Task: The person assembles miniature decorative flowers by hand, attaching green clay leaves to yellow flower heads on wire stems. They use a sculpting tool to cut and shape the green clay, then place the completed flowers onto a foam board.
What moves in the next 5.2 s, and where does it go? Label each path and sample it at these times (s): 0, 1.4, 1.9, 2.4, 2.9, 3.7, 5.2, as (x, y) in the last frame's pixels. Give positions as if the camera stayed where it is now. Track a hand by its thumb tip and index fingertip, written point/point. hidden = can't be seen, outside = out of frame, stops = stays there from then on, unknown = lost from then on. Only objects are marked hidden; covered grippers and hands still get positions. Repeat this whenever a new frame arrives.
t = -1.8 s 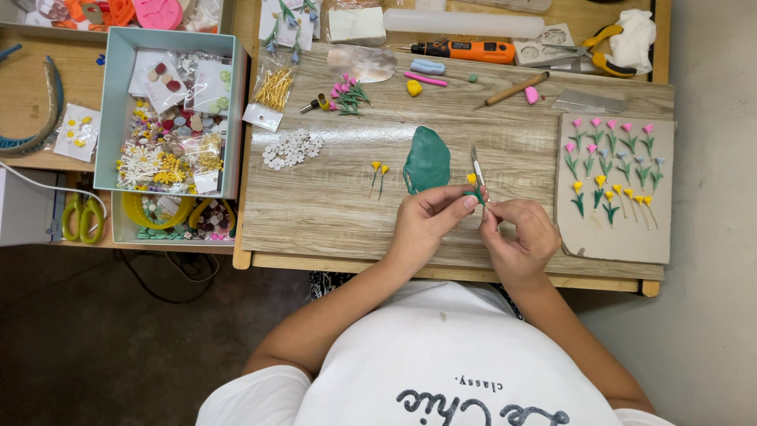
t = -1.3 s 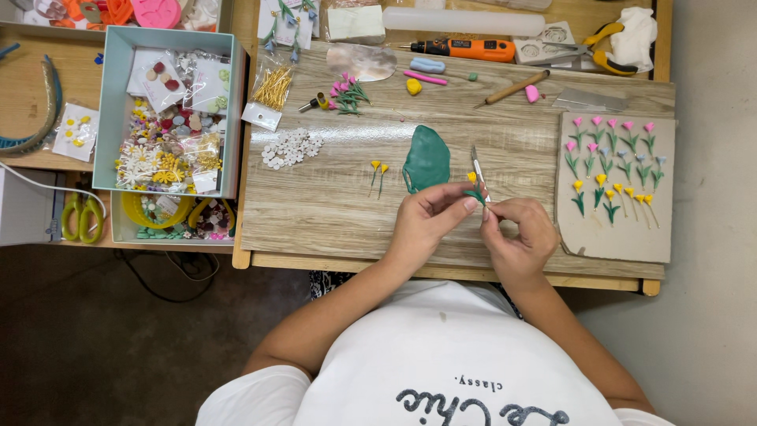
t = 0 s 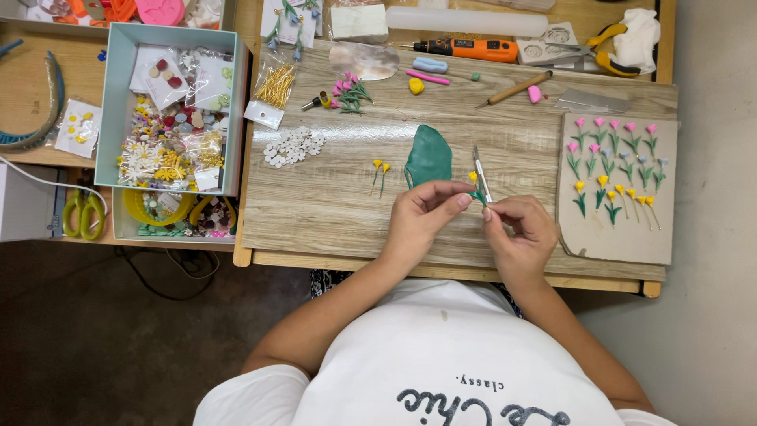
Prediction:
yellow clay tulip with green leaves: (479, 192) (514, 194) (510, 205) (494, 206) (493, 205) (610, 211) (604, 219)
left hand: (472, 196)/(472, 182) (506, 178)/(522, 172) (512, 198)/(528, 197) (500, 195)/(513, 198) (477, 180)/(501, 178) (568, 151)/(596, 167) (595, 167)/(608, 175)
right hand: (485, 208)/(491, 208) (518, 213)/(521, 213) (518, 222)/(519, 222) (504, 224)/(507, 223) (503, 222)/(507, 222) (609, 228)/(613, 232) (605, 240)/(616, 240)

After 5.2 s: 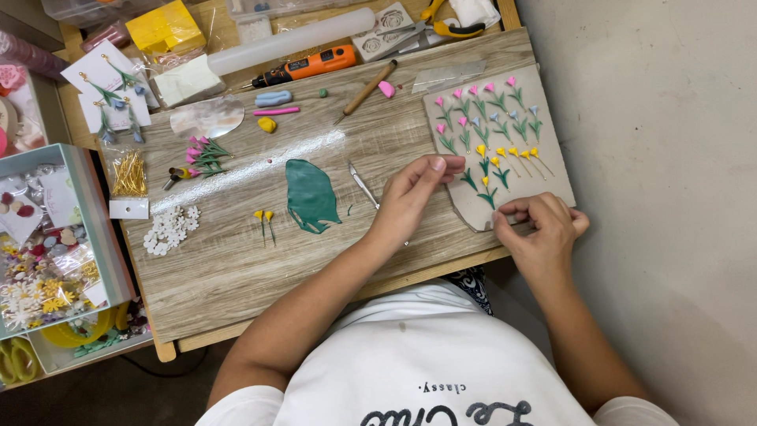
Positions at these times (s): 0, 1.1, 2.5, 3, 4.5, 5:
yellow clay tulip with green leaves: (488, 195) (483, 198) (509, 215) stops
yellow flower head on wire: (504, 157) (504, 157) (449, 167) (465, 159) (315, 213) (315, 213)
yellow flower head on wire: (518, 156) (518, 156) (518, 156) hidden (471, 157) (508, 135)
left hand: (441, 160)/(462, 160) (440, 161)/(462, 163) (428, 165)/(436, 157) (417, 113)/(425, 106) (452, 156)/(455, 153) (430, 149)/(433, 145)
right hand: (497, 215)/(505, 213) (496, 214)/(503, 213) (450, 186)/(455, 185) (482, 177)/(489, 180) (491, 175)/(493, 173) (522, 157)/(531, 164)

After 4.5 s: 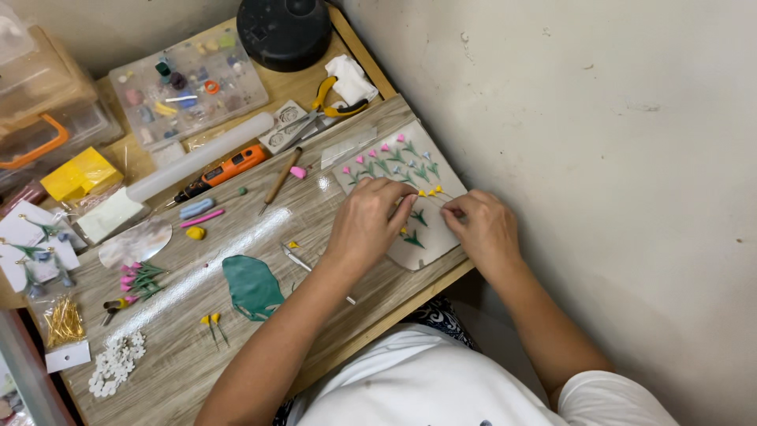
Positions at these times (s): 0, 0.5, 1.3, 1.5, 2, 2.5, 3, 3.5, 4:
yellow flower head on wire: (427, 196) (462, 172) (203, 318) stops
yellow flower head on wire: (433, 193) (452, 191) (484, 188) (492, 188) (481, 185) (370, 232) (214, 308) stops
yellow flower head on wire: (441, 192) (441, 192) (441, 192) (441, 192) (441, 192) (441, 192) (399, 205) (359, 218) (307, 239)
left hand: (410, 200)/(412, 196) (391, 197)/(392, 192) (397, 175)/(398, 172) (416, 180)/(413, 177) (415, 175)/(414, 174) (318, 211)/(319, 207) (226, 290)/(230, 285) (243, 297)/(246, 291) (222, 290)/(225, 284)
right hand: (447, 211)/(448, 208) (468, 193)/(476, 197) (503, 186)/(508, 182) (501, 189)/(507, 190) (487, 194)/(496, 196) (396, 223)/(404, 221) (393, 218)/(396, 212) (368, 230)/(375, 229) (316, 251)/(327, 246)

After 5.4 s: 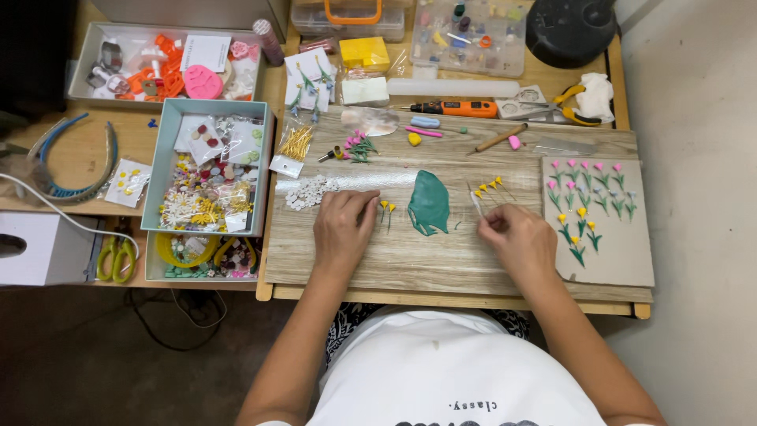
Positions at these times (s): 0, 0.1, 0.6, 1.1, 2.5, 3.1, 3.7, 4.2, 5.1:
silver craft knife: (481, 214) (482, 215) (502, 213) (533, 227) (541, 251) (532, 220) (513, 234) (499, 271) (464, 199)
left hand: (375, 203)/(378, 198) (377, 204)/(379, 199) (382, 204)/(386, 199) (420, 217)/(422, 210) (391, 195)/(395, 192) (380, 189)/(383, 182) (390, 196)/(393, 191) (432, 193)/(435, 185) (436, 167)/(430, 167)
right hand: (478, 223)/(491, 226) (481, 220)/(488, 220) (504, 215)/(486, 206) (520, 236)/(518, 225) (531, 252)/(535, 243) (521, 237)/(529, 230) (508, 244)/(505, 220) (481, 249)/(491, 258) (447, 192)/(445, 181)

